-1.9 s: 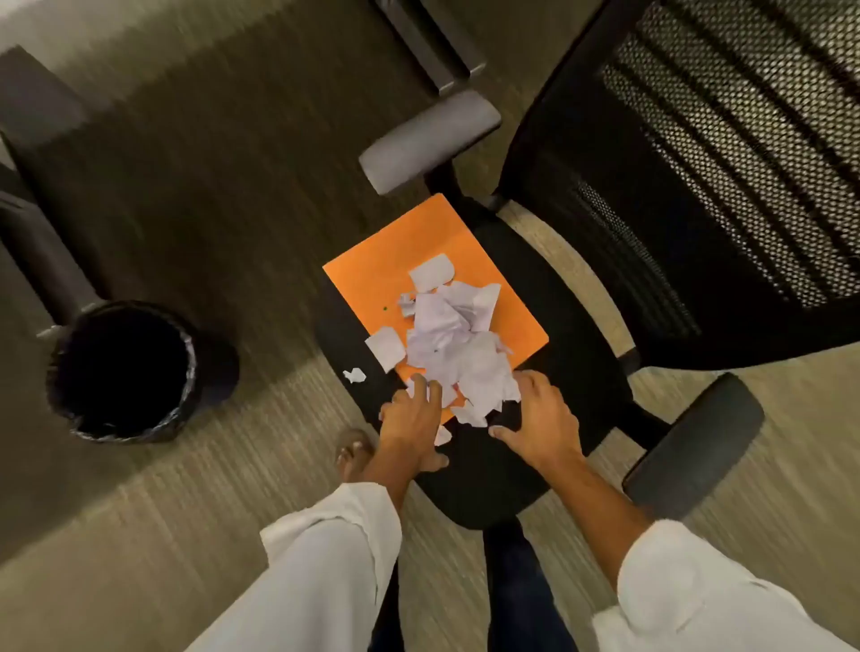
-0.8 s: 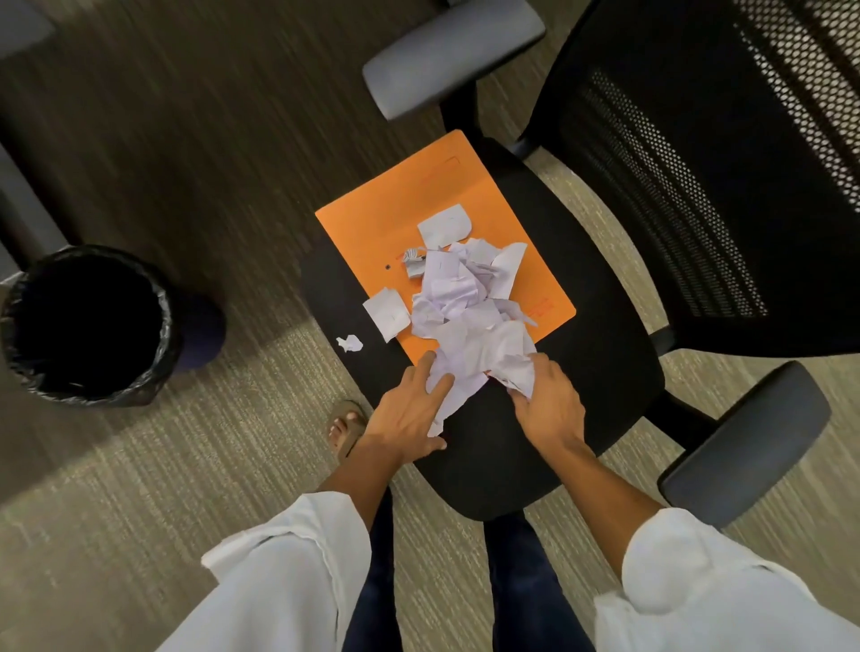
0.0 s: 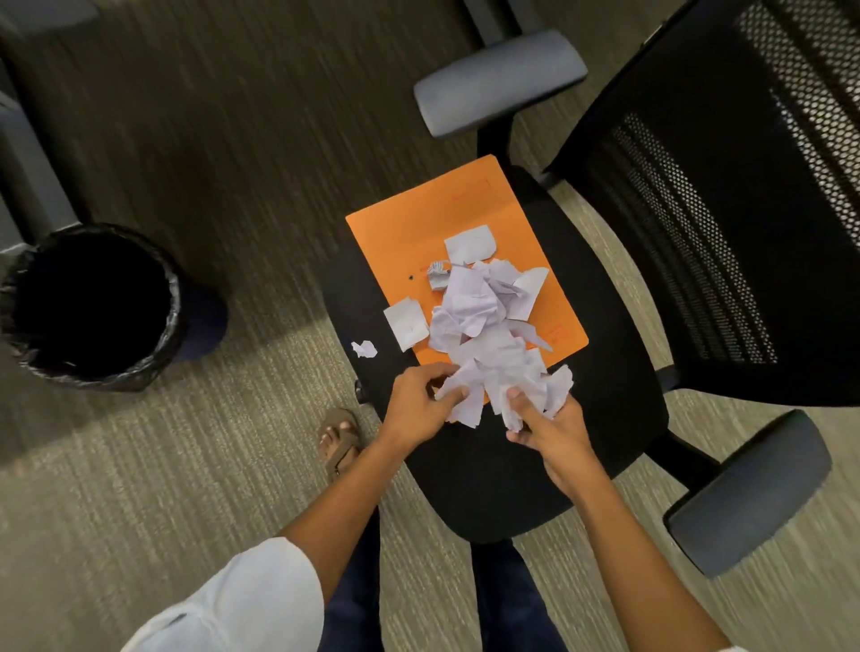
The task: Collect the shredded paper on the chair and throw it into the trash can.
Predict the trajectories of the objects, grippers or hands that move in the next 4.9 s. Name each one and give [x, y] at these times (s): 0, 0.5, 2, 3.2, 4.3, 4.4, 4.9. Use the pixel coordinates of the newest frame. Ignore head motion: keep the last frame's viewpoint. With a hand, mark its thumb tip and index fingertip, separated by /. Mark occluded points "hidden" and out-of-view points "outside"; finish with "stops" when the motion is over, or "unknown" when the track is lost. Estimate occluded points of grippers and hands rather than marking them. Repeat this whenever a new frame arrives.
bunch of white paper scraps: [501, 383] [489, 372] [432, 360] [377, 380] [288, 397] [291, 399] [324, 388]
left hand: [464, 386]/[465, 374] [488, 361]/[488, 346] [429, 341]/[426, 331] [371, 365]/[370, 358] [293, 390]/[279, 379] [294, 392]/[280, 381] [326, 380]/[312, 370]
right hand: [507, 391]/[515, 374] [476, 381]/[491, 347] [533, 407]/[534, 396] [461, 399]/[470, 382] [360, 349]/[361, 326] [364, 348]/[363, 339] [405, 315]/[415, 314]

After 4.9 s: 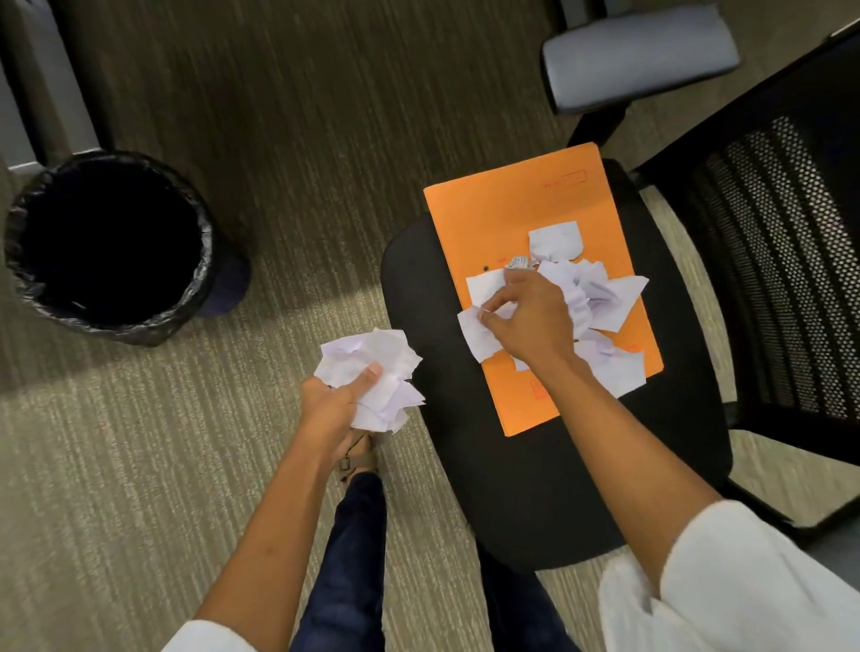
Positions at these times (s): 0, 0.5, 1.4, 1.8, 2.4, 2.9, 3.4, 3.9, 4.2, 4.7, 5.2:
bunch of white paper scraps: [372, 378] [393, 372] [417, 361] [426, 360] [412, 329] [293, 304] [121, 277] [180, 269] stops
bunch of white paper scraps: [589, 294] [589, 294] [589, 294] [589, 294] [589, 294] [589, 294] [589, 294] [589, 294] [589, 294] [589, 294] [568, 300]
left hand: [379, 370]/[363, 356] [401, 364]/[384, 351] [415, 358]/[402, 346] [423, 357]/[415, 342] [405, 326]/[395, 304] [260, 293]/[254, 279] [62, 256]/[64, 263] outside/[86, 210] [324, 229]/[316, 230] [550, 332]/[535, 223] [518, 291]/[517, 261]
right hand: [478, 310]/[488, 310] [505, 308]/[531, 295] [471, 346]/[483, 325] [463, 329]/[489, 315] [393, 344]/[430, 302] [303, 278]/[339, 243] [202, 226]/[235, 211] [302, 189]/[341, 191] [488, 252]/[515, 239] [611, 319]/[674, 287] [584, 312]/[635, 271]

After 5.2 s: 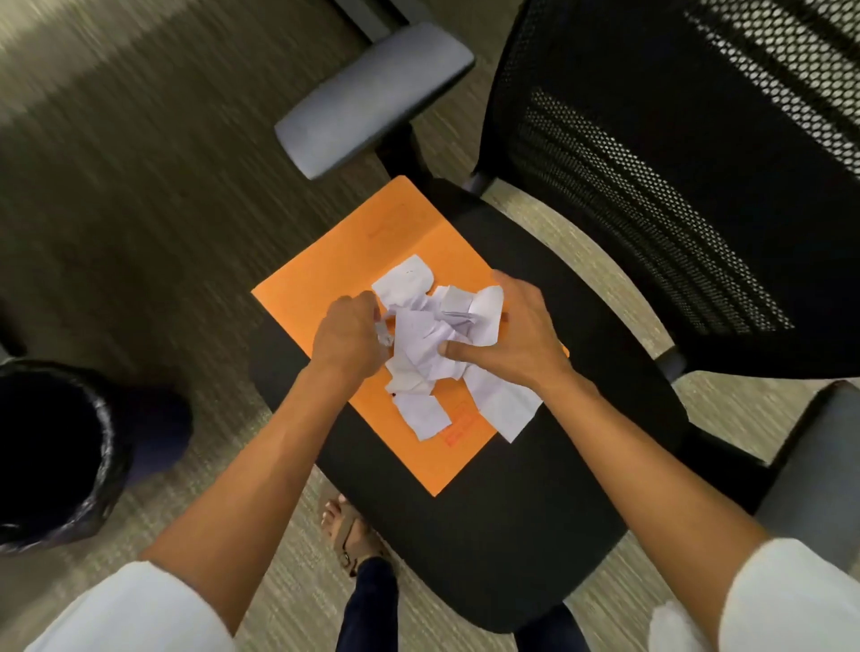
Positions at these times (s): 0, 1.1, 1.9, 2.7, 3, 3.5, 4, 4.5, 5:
bunch of white paper scraps: [441, 331] [398, 331] [183, 387] [30, 422] [107, 440] stops
bunch of white paper scraps: hidden hidden [376, 322] [376, 322] [376, 322] [376, 322] [376, 322] [391, 315] [412, 341]
left hand: [384, 346]/[372, 317] [349, 334]/[345, 302] [31, 412]/[19, 412] outside outside [35, 367]/[46, 377] [328, 341]/[308, 314] [382, 372]/[415, 311] [388, 350]/[401, 344]
right hand: [440, 347]/[485, 279] [365, 328]/[381, 273] [14, 411]/[6, 382] outside [17, 367]/[78, 362] [77, 302]/[128, 308] [373, 285]/[399, 268] [489, 406]/[513, 349] [497, 391]/[518, 372]

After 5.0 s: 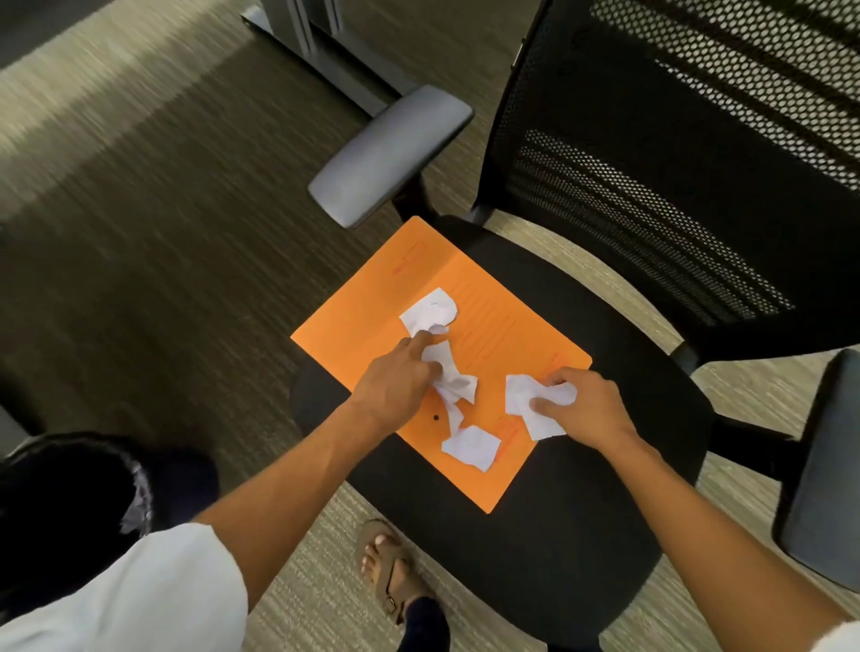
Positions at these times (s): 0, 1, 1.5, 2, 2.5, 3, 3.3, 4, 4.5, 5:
bunch of white paper scraps: [446, 366] [467, 326] [458, 357] [509, 359] [551, 352] [552, 355] [545, 349] [453, 361] [328, 378] [283, 416]
left hand: [424, 377]/[435, 370] [436, 338]/[431, 340] [427, 381]/[429, 385] [423, 331]/[419, 335] [452, 330]/[441, 312] [455, 340]/[458, 321] [459, 343]/[461, 322] [435, 393]/[421, 368] [271, 421]/[259, 396] [82, 518]/[119, 498]
right hand: [531, 403]/[546, 384] [480, 411]/[504, 392] [438, 362]/[442, 328] [489, 352]/[484, 333] [541, 348]/[519, 339] [537, 347]/[523, 348] [530, 344]/[515, 344] [423, 363]/[416, 348] [376, 324]/[319, 349] [254, 362]/[184, 409]

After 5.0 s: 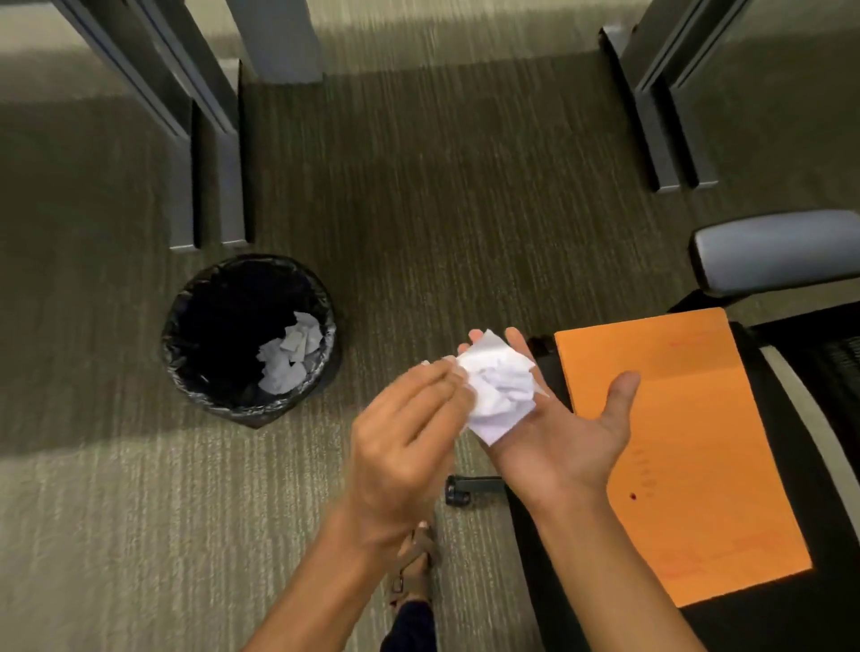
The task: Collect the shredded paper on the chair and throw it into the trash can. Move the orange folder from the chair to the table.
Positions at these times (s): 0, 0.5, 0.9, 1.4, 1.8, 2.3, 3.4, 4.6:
orange folder: [681, 448] [681, 448] [681, 448] [681, 448] [681, 448] [651, 445] [598, 413] hidden
bunch of white paper scraps: [494, 386] [389, 361] [242, 342] [283, 349] [283, 349] [283, 349] [283, 349] hidden
left hand: [442, 385]/[457, 386] [312, 378]/[326, 365] [221, 347]/[205, 345] [193, 298]/[223, 333] [350, 378]/[350, 378] [601, 444]/[575, 434] [507, 416]/[464, 378] unknown
right hand: [607, 356]/[489, 340] [493, 305]/[383, 302] [458, 282]/[359, 288] [497, 282]/[407, 286] [629, 340]/[516, 314] [705, 475]/[758, 471] [779, 508]/[789, 466] unknown

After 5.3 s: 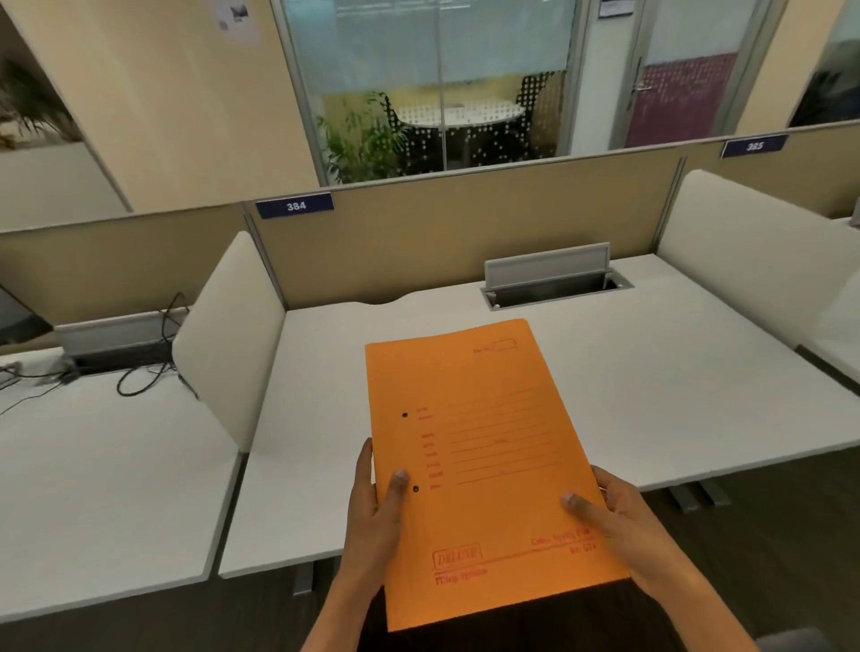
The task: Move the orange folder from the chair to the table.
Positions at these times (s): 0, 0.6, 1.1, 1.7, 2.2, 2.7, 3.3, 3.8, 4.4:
orange folder: [484, 464] [486, 354] [471, 319] [443, 287] [443, 295] [445, 294] [445, 292] [446, 289] [456, 287]
left hand: [405, 467]/[380, 434] [429, 366]/[411, 356] [434, 351]/[411, 341] [416, 309]/[404, 303] [419, 324]/[405, 317] [438, 329]/[415, 322] [450, 339]/[434, 332] [452, 332]/[433, 322] [489, 339]/[478, 337]
right hand: [560, 493]/[558, 467] [537, 375]/[530, 374] [513, 338]/[512, 335] [484, 313]/[490, 303] [483, 317]/[487, 306] [479, 322]/[488, 314] [472, 337]/[476, 330] [472, 338]/[479, 326] [510, 342]/[514, 330]

